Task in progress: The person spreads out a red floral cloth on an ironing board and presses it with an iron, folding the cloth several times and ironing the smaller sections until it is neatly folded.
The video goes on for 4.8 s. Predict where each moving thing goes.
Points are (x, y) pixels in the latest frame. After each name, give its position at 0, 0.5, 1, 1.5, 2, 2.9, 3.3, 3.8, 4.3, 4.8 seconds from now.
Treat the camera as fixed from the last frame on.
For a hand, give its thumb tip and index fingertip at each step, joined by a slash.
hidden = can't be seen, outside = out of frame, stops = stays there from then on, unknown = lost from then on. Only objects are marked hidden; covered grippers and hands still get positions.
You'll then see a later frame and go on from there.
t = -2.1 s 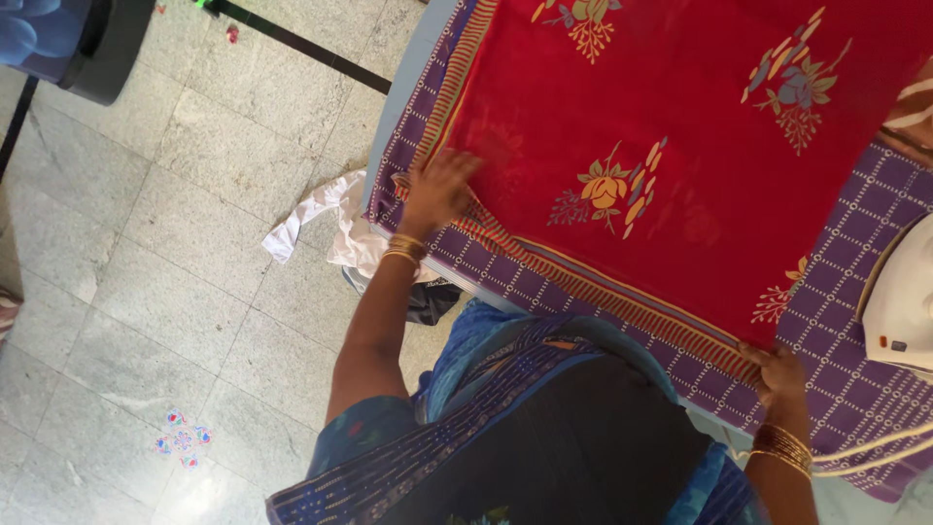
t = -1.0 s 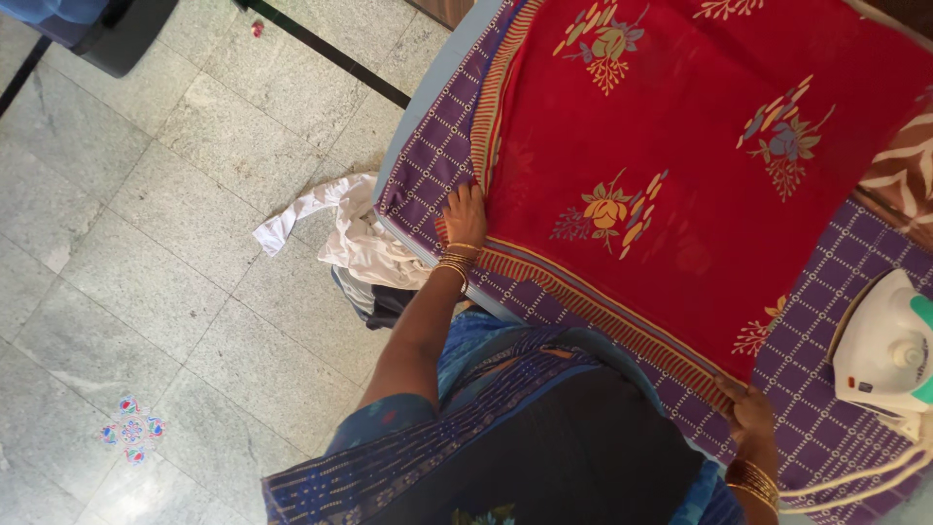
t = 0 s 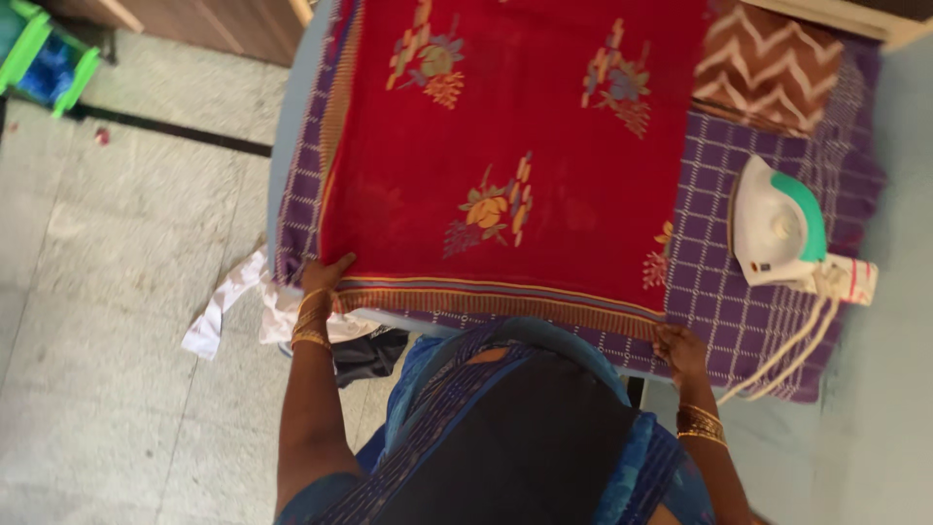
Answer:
red floral cloth: (510, 146) (504, 169) (502, 179) (495, 163) (505, 162) stops
white and teal iron: (776, 223) (776, 223) (776, 223) (776, 223) (729, 254) (650, 185) (607, 283) (511, 310) (441, 289) (409, 274)
left hand: (354, 257)/(337, 259) (340, 278)/(337, 273) (300, 284)/(265, 267) (499, 306)/(505, 271) (483, 313)/(488, 277) (482, 308)/(485, 273) (432, 312)/(426, 281) (375, 304)/(353, 278) (346, 288)/(301, 271) (366, 296)/(309, 282)
right hand: (658, 319)/(654, 322) (643, 325)/(640, 327) (663, 338)/(678, 333) (553, 312)/(558, 283) (737, 243)/(777, 236) (655, 173)/(691, 147) (623, 288)/(635, 251) (529, 321)/(512, 287) (451, 294)/(434, 259) (424, 272)/(409, 240)

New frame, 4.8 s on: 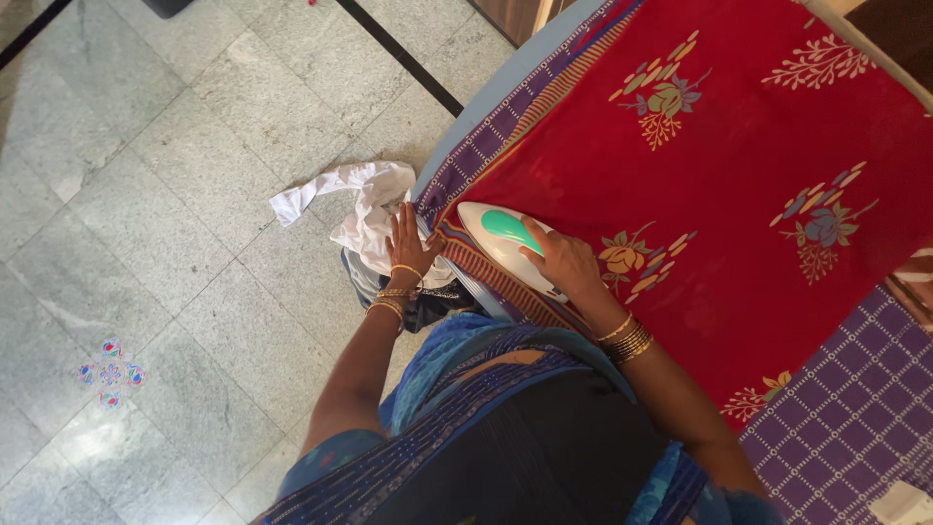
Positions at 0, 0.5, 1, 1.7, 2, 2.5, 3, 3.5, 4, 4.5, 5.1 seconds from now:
white and teal iron: (513, 244) (536, 254) (558, 217) (579, 229) (601, 187) (636, 312) (675, 218) (668, 322) (711, 303) (808, 331) (692, 220)
left hand: (446, 241)/(407, 198) (456, 259)/(418, 212) (469, 254)/(439, 202) (525, 279)/(514, 232) (522, 279)/(513, 233) (566, 251)/(559, 206) (561, 258)/(559, 213) (559, 254)/(558, 209) (545, 254)/(544, 209) (543, 244)/(542, 205) (607, 112)/(593, 94)
right hand: (520, 251)/(527, 215) (551, 266)/(554, 229) (571, 226)/(584, 191) (596, 240)/(612, 205) (617, 191)/(638, 160) (651, 332)/(675, 303) (696, 227)/(724, 201) (680, 345)/(714, 322) (729, 315)/(767, 302) (834, 330)/(874, 342) (708, 220)/(742, 219)

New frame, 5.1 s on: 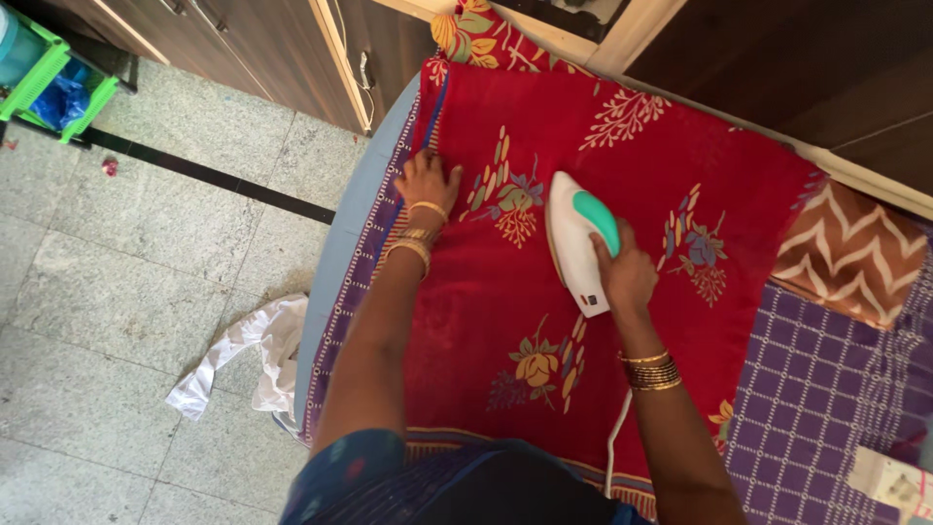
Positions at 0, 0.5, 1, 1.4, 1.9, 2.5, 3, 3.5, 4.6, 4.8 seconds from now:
red floral cloth: (576, 270) (576, 270) (576, 270) (576, 270) (576, 270) (576, 270) (576, 270) (576, 270) (551, 250) (554, 250)
white and teal iron: (580, 241) (533, 230) (484, 217) (448, 282) (557, 350) (735, 399) (768, 420) (858, 452) (830, 458) (830, 458)
left hand: (461, 167)/(440, 155) (450, 147)/(436, 129) (418, 116)/(411, 108) (326, 211)/(320, 203) (489, 282)/(468, 243) (481, 278)/(466, 236) (422, 285)/(408, 244) (332, 302)/(269, 269) (384, 260)/(350, 260) (393, 265)/(374, 262)
right hand: (594, 236)/(620, 220) (559, 240)/(587, 221) (504, 223)/(529, 196) (456, 297)/(465, 262) (572, 361)/(595, 336) (732, 380)/(768, 381) (729, 381)/(762, 386) (755, 377)/(806, 379) (641, 354)/(654, 334) (649, 330)/(641, 321)

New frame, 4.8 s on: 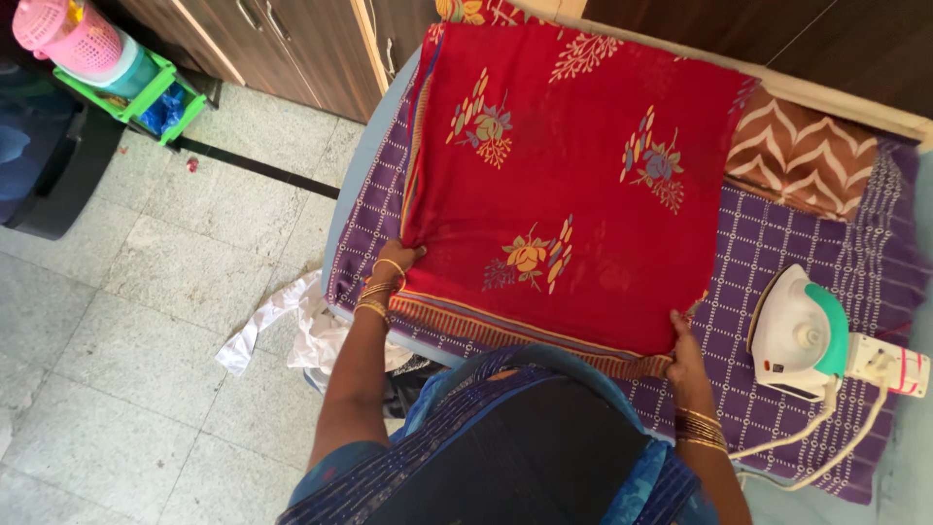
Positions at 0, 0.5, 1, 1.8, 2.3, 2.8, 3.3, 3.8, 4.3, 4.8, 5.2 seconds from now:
red floral cloth: (566, 197) (560, 202) (561, 263) (557, 192) (547, 204) stops
white and teal iron: (797, 331) (797, 331) (797, 331) (797, 331) (812, 324) (727, 296) (708, 211) (642, 260) (627, 182) (563, 231) (532, 174)
left hand: (429, 245)/(412, 246) (391, 232)/(392, 226) (281, 350)/(269, 297) (404, 227)/(397, 223) (380, 262)/(364, 233) (502, 319)/(496, 282) (497, 327)/(493, 291) (510, 323)/(509, 291) (470, 307)/(467, 275) (459, 325)/(457, 294) (466, 333)/(467, 300)
right hand: (670, 308)/(663, 305) (799, 349)/(805, 334) (853, 493)/(857, 477) (695, 318)/(696, 310) (789, 353)/(838, 354) (726, 316)/(748, 307) (697, 224)/(722, 219) (649, 293)/(661, 265) (650, 198)/(673, 172) (616, 282)/(618, 253) (596, 215)/(607, 188)

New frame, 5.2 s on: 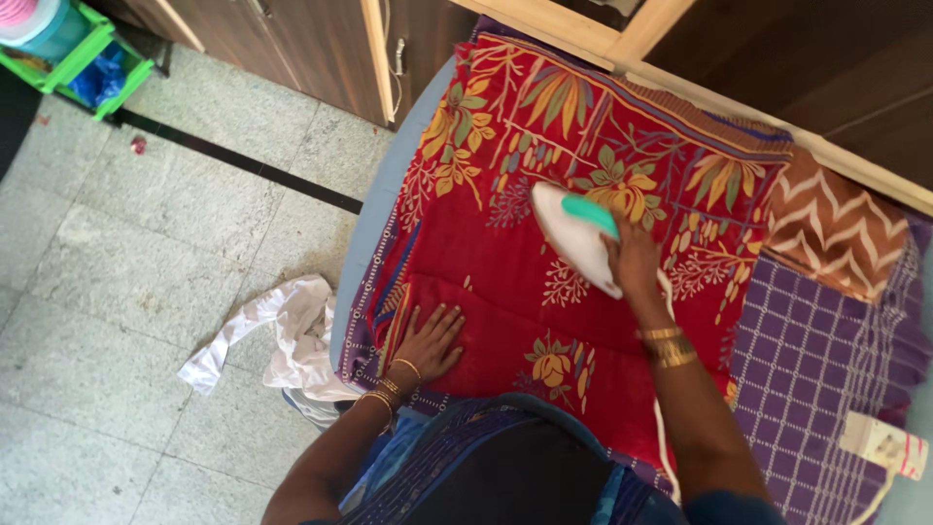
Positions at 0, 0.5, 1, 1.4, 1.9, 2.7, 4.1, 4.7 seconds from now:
white and teal iron: (576, 235) (536, 242) (495, 211) (453, 234) (524, 170) (667, 218) (716, 291) (607, 265)
left hand: (458, 350)/(461, 316) (461, 348)/(463, 317) (460, 348)/(462, 317) (461, 350)/(463, 318) (458, 352)/(460, 321) (455, 347)/(457, 315) (435, 349)/(439, 316) (443, 342)/(446, 311)
right hand: (602, 237)/(615, 210) (560, 246)/(565, 216) (513, 210)/(520, 180) (473, 236)/(470, 206) (544, 164)/(552, 141) (679, 211)/(703, 189) (732, 291)/(764, 278) (620, 268)/(642, 247)

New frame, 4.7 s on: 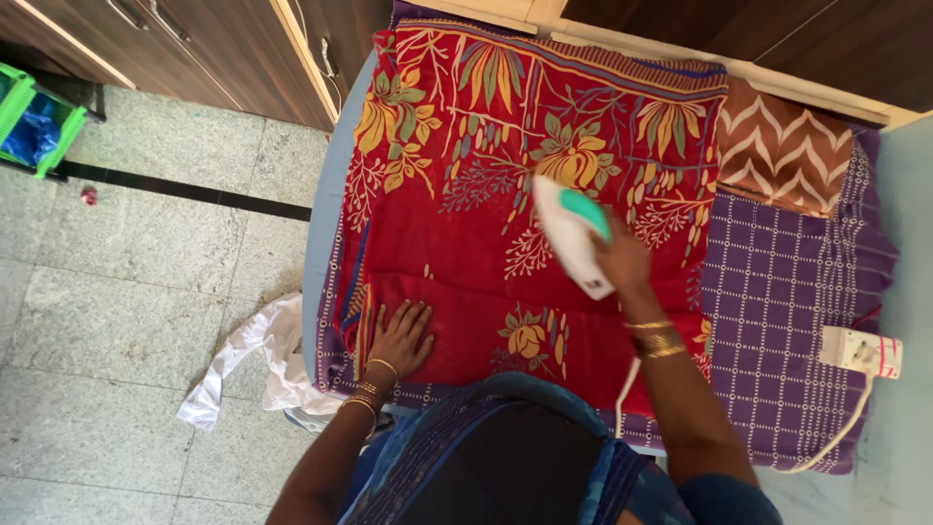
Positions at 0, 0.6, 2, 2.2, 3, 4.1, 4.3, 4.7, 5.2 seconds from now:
red floral cloth: (532, 222) (532, 222) (519, 224) (524, 221) (527, 217) (531, 273) (533, 287) (533, 255) (526, 250)
white and teal iron: (573, 233) (517, 234) (777, 292) stops
left hand: (430, 338)/(427, 307) (426, 329)/(423, 299) (406, 374)/(394, 326) (360, 316)/(306, 286) (374, 282)/(332, 271) (352, 393)/(358, 361) (356, 362)/(357, 336) (359, 308)/(346, 287) (379, 298)/(354, 264)
right hand: (589, 234)/(607, 208) (530, 228)/(534, 199) (649, 361)/(669, 357) (631, 347)/(658, 344) (628, 324)/(635, 311) (696, 398)/(685, 377) (682, 390)/(660, 371) (670, 344)/(669, 330) (639, 330)/(674, 311)

